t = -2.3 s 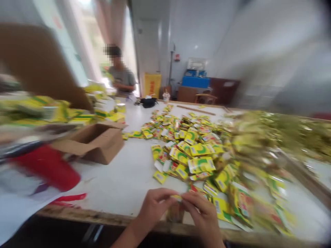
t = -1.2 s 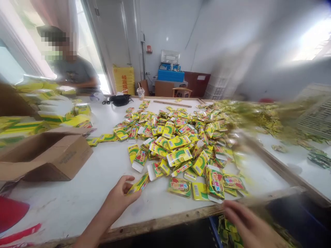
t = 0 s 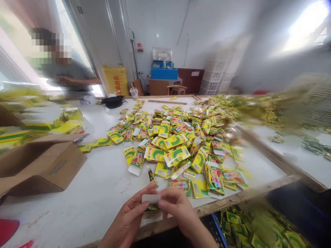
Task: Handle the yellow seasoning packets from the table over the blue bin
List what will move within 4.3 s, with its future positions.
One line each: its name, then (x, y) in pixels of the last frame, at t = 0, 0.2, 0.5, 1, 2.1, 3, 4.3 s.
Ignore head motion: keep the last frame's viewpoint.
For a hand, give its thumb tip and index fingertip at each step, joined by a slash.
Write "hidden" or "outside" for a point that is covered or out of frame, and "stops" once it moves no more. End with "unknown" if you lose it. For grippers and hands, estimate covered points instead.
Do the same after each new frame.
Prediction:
yellow seasoning packet: (152, 177) (152, 177) (152, 177) (152, 177) (152, 174) (142, 214) (144, 215)
left hand: (147, 199)/(154, 186) (149, 203)/(154, 184) (146, 198)/(148, 188) (152, 197)/(156, 186) (155, 178)/(149, 170) (141, 205)/(144, 196) (139, 215)/(145, 207)
right hand: (159, 202)/(155, 200) (155, 199)/(150, 192) (157, 189)/(155, 190) (160, 192)/(160, 192) (262, 209)/(262, 197) (148, 203)/(143, 197) (147, 219)/(145, 209)

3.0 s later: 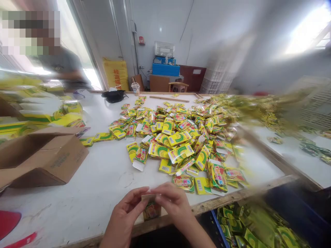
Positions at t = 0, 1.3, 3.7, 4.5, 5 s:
yellow seasoning packet: (151, 207) (153, 208) (156, 212) (154, 206) (163, 202)
left hand: (147, 199)/(150, 191) (146, 208)/(152, 201) (158, 201)/(165, 201) (153, 198)/(158, 193) (158, 195)/(160, 185)
right hand: (155, 197)/(151, 191) (155, 212)/(153, 203) (168, 198)/(161, 197) (165, 219)/(155, 214) (168, 191)/(165, 187)

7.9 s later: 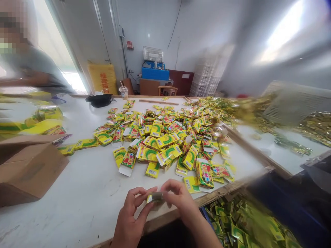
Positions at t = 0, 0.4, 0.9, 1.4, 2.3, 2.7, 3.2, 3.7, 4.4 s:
yellow seasoning packet: (156, 199) (150, 203) (151, 202) (154, 203) hidden hidden hidden hidden hidden
yellow seasoning packet: (205, 173) (205, 173) (205, 173) (205, 173) (174, 181) (160, 198) (158, 201) (159, 202) (161, 203)
left hand: (152, 202)/(148, 195) (145, 195)/(148, 186) (145, 201)/(149, 191) (146, 208)/(151, 199) (176, 182)/(167, 164) (159, 198)/(155, 187) (152, 193)/(149, 186) (154, 196)/(158, 190) (156, 207)/(161, 195)
right hand: (162, 196)/(161, 195) (154, 189)/(149, 190) (153, 196)/(153, 191) (156, 200)/(150, 198) (183, 182)/(184, 178) (166, 191)/(165, 186) (163, 187)/(161, 186) (165, 189)/(163, 187) (168, 197)/(165, 197)

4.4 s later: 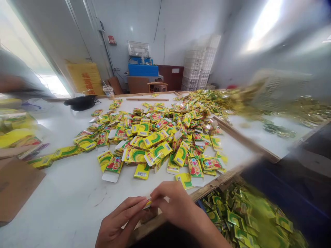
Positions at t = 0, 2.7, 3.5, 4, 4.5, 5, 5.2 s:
yellow seasoning packet: (195, 169) (140, 216) (143, 213) (157, 208) hidden hidden hidden
yellow seasoning packet: (184, 180) (184, 180) (184, 180) (184, 180) (157, 197) (142, 207) (141, 206)
left hand: (142, 214)/(147, 201) (144, 216)/(147, 203) (139, 205)/(144, 195) (145, 209)/(150, 194) (155, 189)/(159, 178) (136, 200)/(141, 189) (134, 198)/(142, 189)
right hand: (155, 202)/(151, 203) (152, 202)/(150, 196) (150, 202)/(147, 198) (172, 205)/(166, 203) (183, 187)/(179, 178) (154, 193)/(146, 193) (145, 199)/(142, 196)

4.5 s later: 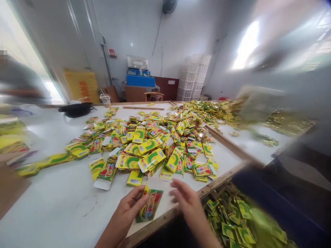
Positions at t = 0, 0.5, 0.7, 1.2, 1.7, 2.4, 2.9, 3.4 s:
yellow seasoning packet: (149, 204) (135, 213) (133, 213) (130, 214) (128, 222) (129, 220) (129, 222) hidden
left hand: (148, 195)/(152, 184) (129, 207)/(134, 196) (127, 204)/(135, 195) (125, 203)/(123, 198) (128, 211)/(131, 197) (125, 210)/(129, 201) (122, 226)/(128, 215) (136, 184)/(131, 178)
right hand: (175, 192)/(171, 184) (147, 197)/(139, 198) (138, 205)/(135, 202) (139, 201)/(129, 198) (135, 208)/(125, 203) (133, 201)/(133, 201) (131, 214)/(129, 214) (223, 195)/(221, 187)

